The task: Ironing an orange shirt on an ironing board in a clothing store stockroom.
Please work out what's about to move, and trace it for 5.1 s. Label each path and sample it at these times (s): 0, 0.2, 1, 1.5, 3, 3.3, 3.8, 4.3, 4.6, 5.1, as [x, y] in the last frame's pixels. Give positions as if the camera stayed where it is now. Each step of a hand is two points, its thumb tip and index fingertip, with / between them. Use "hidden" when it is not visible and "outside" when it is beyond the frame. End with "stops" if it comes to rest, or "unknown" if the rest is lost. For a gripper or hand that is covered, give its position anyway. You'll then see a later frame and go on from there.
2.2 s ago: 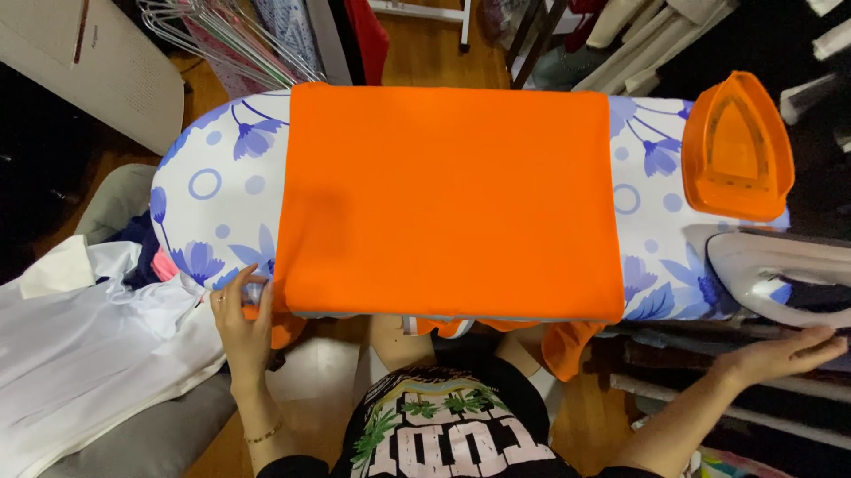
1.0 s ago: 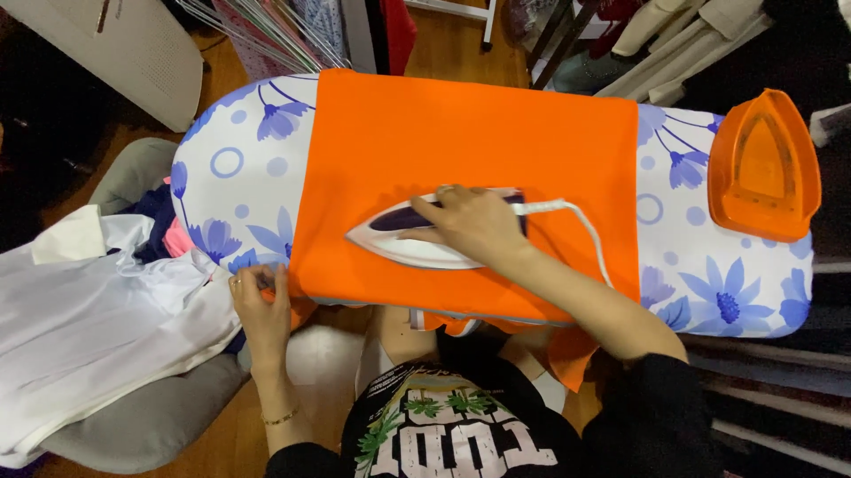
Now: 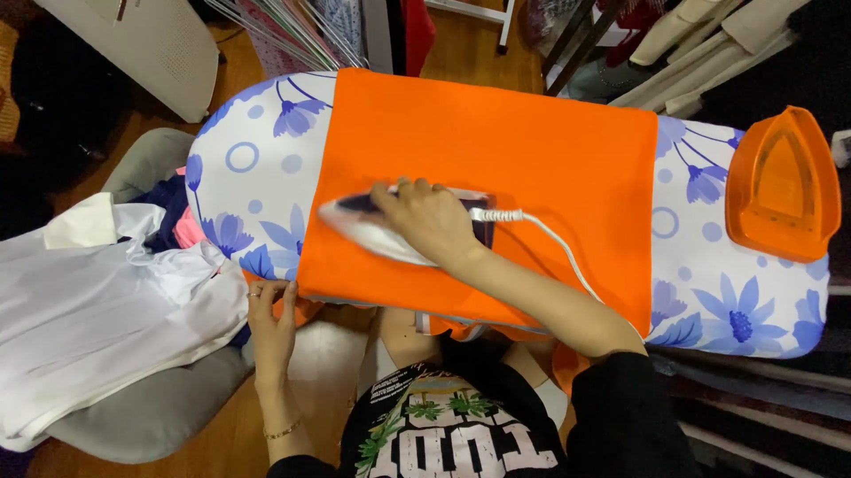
white and purple steam iron: [410, 226] [402, 235] [396, 271] [419, 265] [432, 149] [405, 235] [485, 269] [491, 120] [507, 118] [618, 129]
left hand: [291, 282]/[295, 292] [289, 283]/[295, 290] [260, 285]/[292, 288] [242, 253]/[254, 261] [302, 93]/[320, 114] [301, 99]/[300, 84] [332, 117]/[317, 126] [335, 114]/[331, 126] stops
right hand: [369, 217]/[385, 189] [366, 239]/[374, 211] [352, 284]/[374, 258] [381, 276]/[395, 245] [398, 137]/[410, 110] [376, 235]/[375, 218] [457, 285]/[465, 256] [457, 102]/[491, 69] [476, 96]/[508, 73] [600, 96]/[636, 76]

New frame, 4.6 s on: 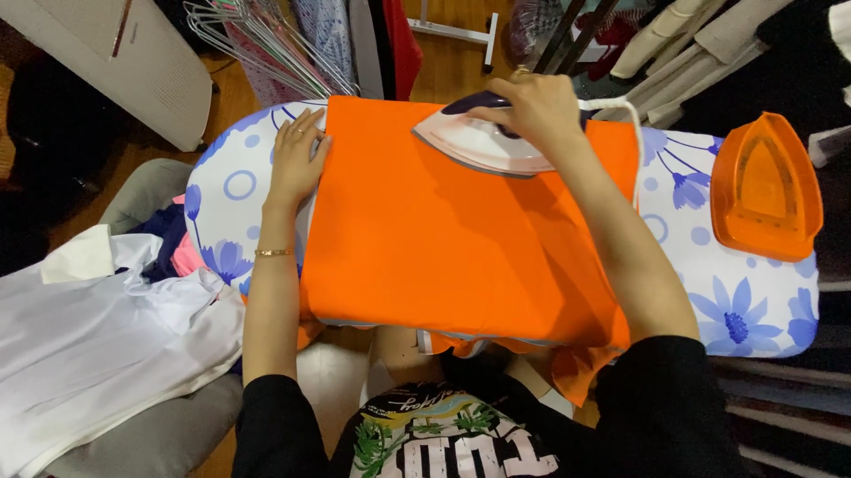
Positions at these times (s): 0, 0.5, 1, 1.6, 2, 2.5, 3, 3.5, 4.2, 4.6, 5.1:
white and purple steam iron: [497, 133] [605, 139] [596, 200] [603, 198] [591, 241] [590, 285] [585, 266] [539, 250] [527, 202] [627, 153] [624, 160]
right hand: [467, 113]/[496, 91] [585, 108]/[618, 88] [590, 182]/[598, 162] [590, 198]/[601, 177] [584, 232]/[597, 211] [575, 272]/[602, 251] [562, 241]/[596, 233] [513, 234]/[539, 217] [505, 176]/[524, 157] [624, 94]/[659, 108] [608, 124]/[641, 114]

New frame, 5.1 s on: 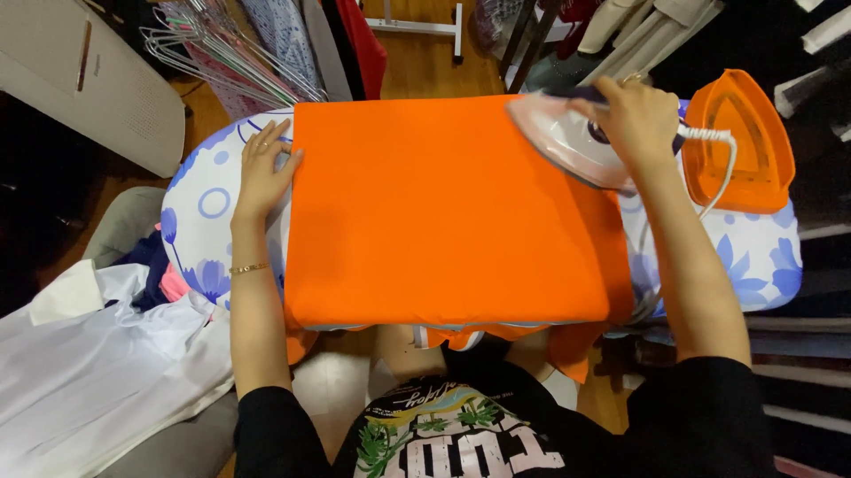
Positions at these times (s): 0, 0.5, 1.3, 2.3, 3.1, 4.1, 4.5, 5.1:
white and purple steam iron: [590, 137] [568, 154] [561, 131] [567, 270] [512, 202] [394, 133] [389, 176] [397, 277]
left hand: [301, 149]/[299, 160] [302, 147]/[294, 157] [294, 146]/[294, 157] [294, 146]/[294, 160] [304, 153]/[294, 162] [273, 139]/[301, 132] [274, 138]/[302, 132] [292, 143]/[302, 134]
right hand: [570, 103]/[601, 89] [554, 138]/[574, 117] [541, 93]/[572, 83] [552, 282]/[568, 259] [494, 190]/[506, 169] [344, 108]/[383, 90] [365, 150]/[366, 148] [347, 293]/[373, 259]

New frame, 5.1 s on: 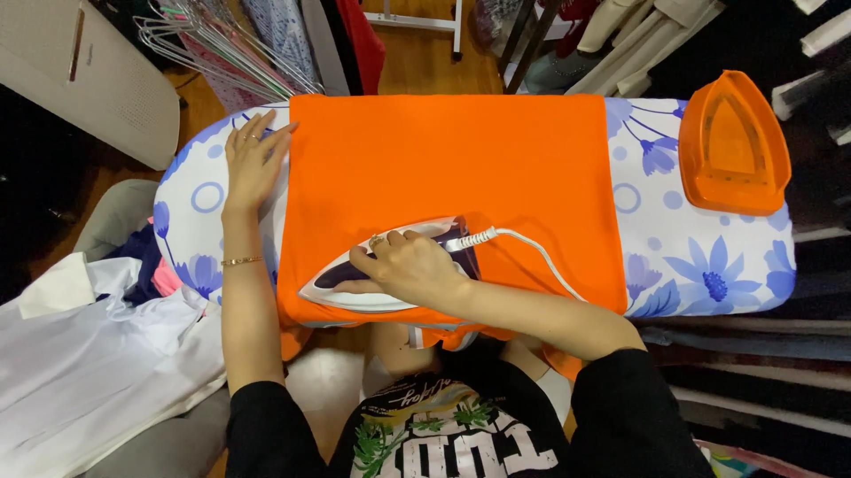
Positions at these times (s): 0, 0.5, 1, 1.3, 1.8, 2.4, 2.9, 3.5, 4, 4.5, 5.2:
white and purple steam iron: [391, 272] [479, 243] [466, 122] [476, 118] [570, 118] [558, 173] [559, 229] [569, 266] [553, 262] [492, 255] [402, 246]
left hand: [286, 135]/[297, 126] [310, 155]/[295, 122] [306, 151]/[302, 127] [303, 149]/[301, 130] [303, 150]/[302, 129] stops
right hand: [340, 288]/[367, 254] [449, 246]/[468, 222] [432, 88]/[479, 83] [445, 89]/[490, 80] [551, 77]/[583, 65] [541, 150]/[567, 137] [542, 225]/[560, 209] [550, 259]/[574, 242] [529, 249]/[555, 234] [466, 268]/[480, 244] [365, 249]/[387, 221]

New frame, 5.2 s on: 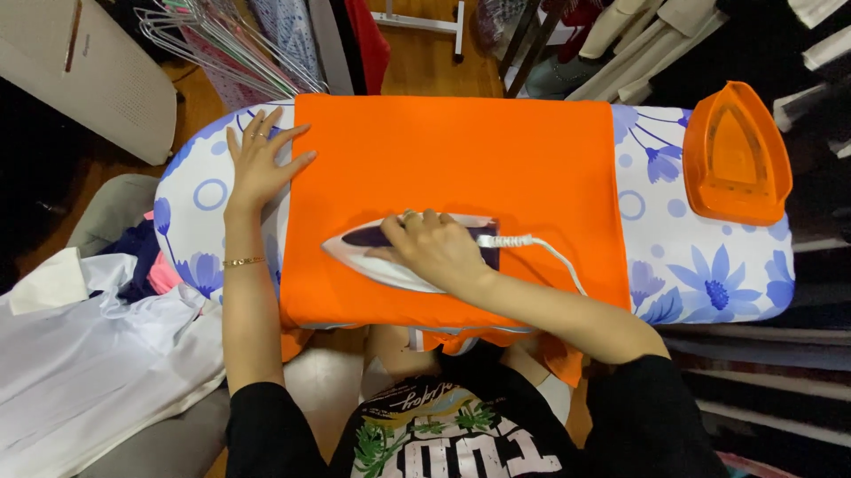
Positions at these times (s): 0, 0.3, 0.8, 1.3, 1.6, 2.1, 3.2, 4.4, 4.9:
white and purple steam iron: [412, 250] [391, 269] [370, 281] [378, 266] [391, 189] [386, 159] [406, 127] [551, 130] [556, 162]
left hand: [318, 152]/[308, 129] [298, 138]/[309, 129] [275, 133]/[307, 124] [274, 135]/[307, 124] [272, 136]/[305, 121] [263, 131]/[287, 107] [289, 140]/[288, 110] [307, 152]/[314, 132] [312, 157]/[313, 136]
right hand: [374, 252]/[398, 224] [353, 282]/[372, 252] [329, 311]/[341, 281] [341, 292]/[351, 254] [348, 180]/[378, 156] [342, 141]/[367, 122] [361, 101]/[398, 81] [525, 107]/[565, 85] [536, 154]/[566, 131]

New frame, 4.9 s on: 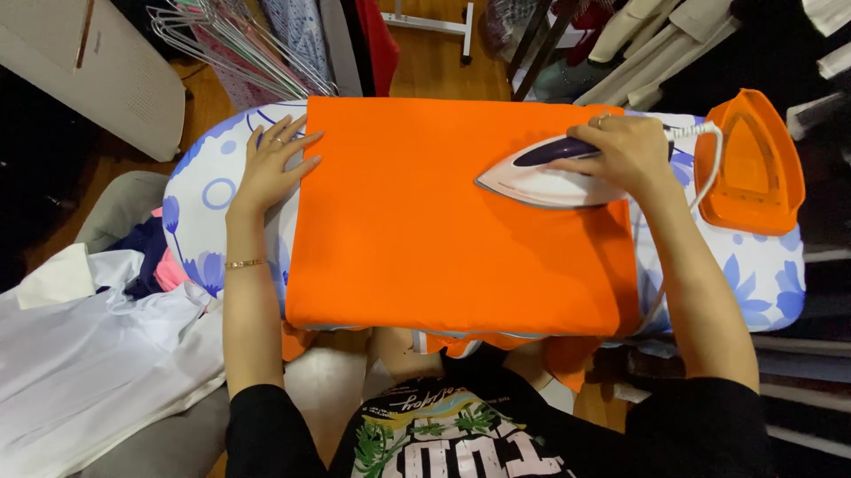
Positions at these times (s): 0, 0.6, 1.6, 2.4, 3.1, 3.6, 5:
white and purple steam iron: [568, 169] [576, 248] [585, 262] [524, 252] [451, 228] [419, 220] [423, 183]
left hand: [322, 159]/[323, 138] [319, 159]/[320, 139] [319, 160]/[320, 139] [320, 160]/[321, 138] [319, 159]/[321, 138] [302, 143]/[319, 134] [277, 135]/[268, 96]
right hand: [547, 160]/[578, 137] [560, 261]/[578, 240] [564, 264]/[588, 244] [495, 263]/[511, 237] [412, 216]/[442, 196] [377, 201]/[401, 183] [386, 182]/[402, 155]

